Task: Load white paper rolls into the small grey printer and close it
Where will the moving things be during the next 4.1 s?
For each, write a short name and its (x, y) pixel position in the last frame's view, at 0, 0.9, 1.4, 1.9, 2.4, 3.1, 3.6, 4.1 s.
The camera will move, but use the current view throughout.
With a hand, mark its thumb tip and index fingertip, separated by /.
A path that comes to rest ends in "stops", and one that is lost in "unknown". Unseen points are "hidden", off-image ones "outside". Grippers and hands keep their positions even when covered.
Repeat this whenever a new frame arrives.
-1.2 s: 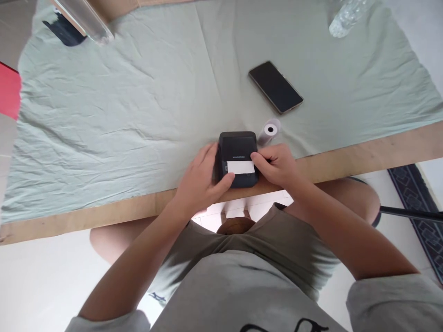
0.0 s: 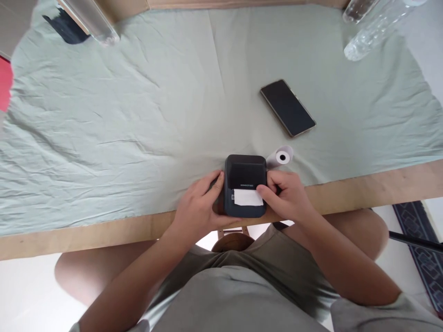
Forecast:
white paper roll with narrow core: (280, 159) (280, 159) (280, 159) (280, 159) (280, 159) (283, 158) (253, 163) (247, 167)
white paper roll with wide black core: hidden (246, 177) (367, 138) (326, 153) (315, 152) stops
left hand: (241, 213)/(229, 171) (234, 205)/(226, 171) (233, 205)/(226, 172) (231, 204)/(226, 171) (230, 205)/(227, 171) (232, 204)/(230, 172) stops
right hand: (257, 186)/(280, 195) (255, 172)/(253, 173) (339, 139)/(330, 125) (305, 153)/(319, 154) (301, 166)/(312, 144) (268, 165)/(280, 147) (256, 176)/(255, 156) (251, 171)/(248, 175)

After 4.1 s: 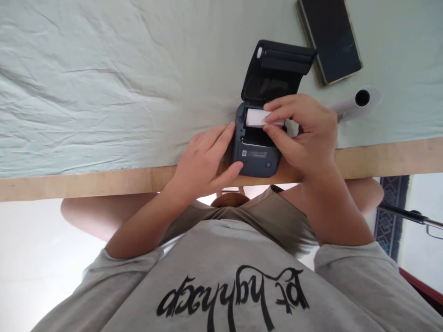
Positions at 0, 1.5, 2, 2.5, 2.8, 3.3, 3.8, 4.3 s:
white paper roll with narrow core: (262, 118) hidden hidden hidden hidden hidden hidden (260, 138)
left hand: (240, 162)/(237, 126) (243, 161)/(238, 128) (251, 169)/(255, 131) (255, 173)/(246, 123) (251, 182)/(238, 125) (254, 182)/(243, 126) (247, 167)/(239, 129) (244, 163)/(235, 127)
right hand: (266, 124)/(262, 127) (313, 132)/(309, 93) (273, 133)/(271, 112) (275, 132)/(264, 103) (290, 125)/(269, 105) (286, 127)/(272, 95) (279, 127)/(277, 96) (278, 125)/(289, 103)

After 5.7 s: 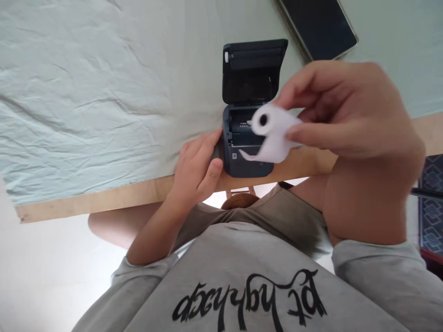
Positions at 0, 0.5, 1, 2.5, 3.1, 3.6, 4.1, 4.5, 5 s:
white paper roll with narrow core: (274, 125) (326, 92) (296, 108) (301, 106) stops
white paper roll with wide black core: (346, 83) (346, 83) (346, 83) (346, 83) (354, 84) (353, 76) (307, 108) (254, 145) (227, 186)
left hand: (222, 162)/(226, 130) (221, 161)/(227, 131) (224, 160)/(227, 130) (223, 158)/(227, 130) (223, 158)/(227, 130) (222, 160)/(226, 131) (223, 165)/(229, 130) (226, 166)/(229, 132) (221, 215)/(229, 150)
right hand: (271, 138)/(278, 117) (297, 98)/(305, 98) (272, 111)/(285, 110) (317, 103)/(357, 53) (315, 92)/(355, 66) (326, 99)/(362, 60) unknown

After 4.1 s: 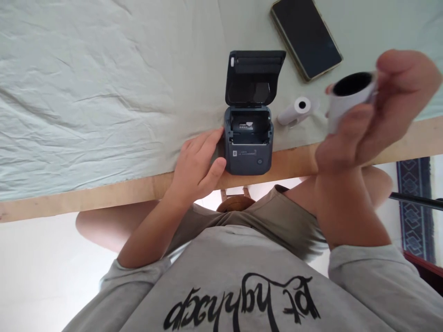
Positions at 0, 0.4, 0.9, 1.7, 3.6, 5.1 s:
white paper roll with wide black core: (302, 108) (258, 134) (232, 175) (231, 171) (263, 115) (251, 122)
left hand: (225, 161)/(230, 130) (228, 162)/(230, 132) (223, 207)/(232, 144) (224, 199)/(222, 147) unknown

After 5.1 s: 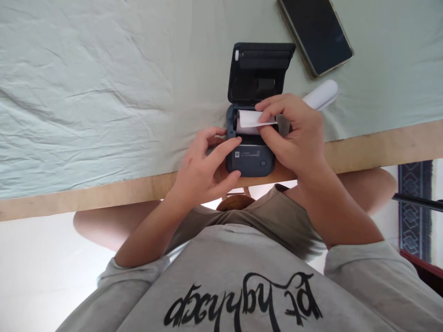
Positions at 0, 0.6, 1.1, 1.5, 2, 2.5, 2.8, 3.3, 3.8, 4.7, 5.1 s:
white paper roll with wide black core: (255, 122) (252, 134) (253, 138) (253, 138) hidden hidden hidden hidden hidden hidden hidden
left hand: (235, 172)/(241, 142) (242, 152)/(232, 122) (241, 159)/(232, 122) (241, 159)/(233, 121) (249, 165)/(245, 125) (250, 164)/(245, 128) (250, 163)/(244, 129) (250, 162)/(245, 131) (251, 165)/(241, 126) (255, 182)/(229, 123) (254, 181)/(232, 124)
right hand: (258, 122)/(258, 126) (256, 153)/(251, 153) (284, 136)/(291, 83) (298, 121)/(311, 64) (262, 131)/(263, 105) (258, 135)/(260, 110) (256, 140)/(259, 112) (255, 139)/(255, 120) (258, 139)/(256, 118) (276, 125)/(263, 113) (270, 125)/(261, 110)

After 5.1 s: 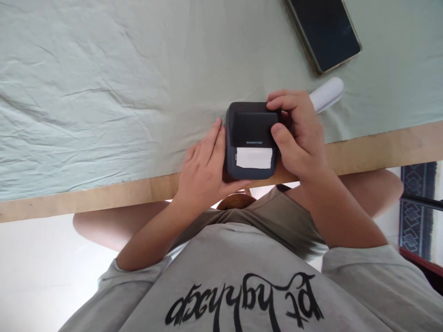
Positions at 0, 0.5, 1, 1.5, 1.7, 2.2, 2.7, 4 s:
right hand: (272, 127)/(263, 111) (271, 129)/(263, 106) (274, 127)/(270, 98) (274, 124)/(267, 101) (276, 125)/(268, 101) (282, 115)/(271, 100) (290, 115)/(279, 99) (267, 144)/(292, 100)

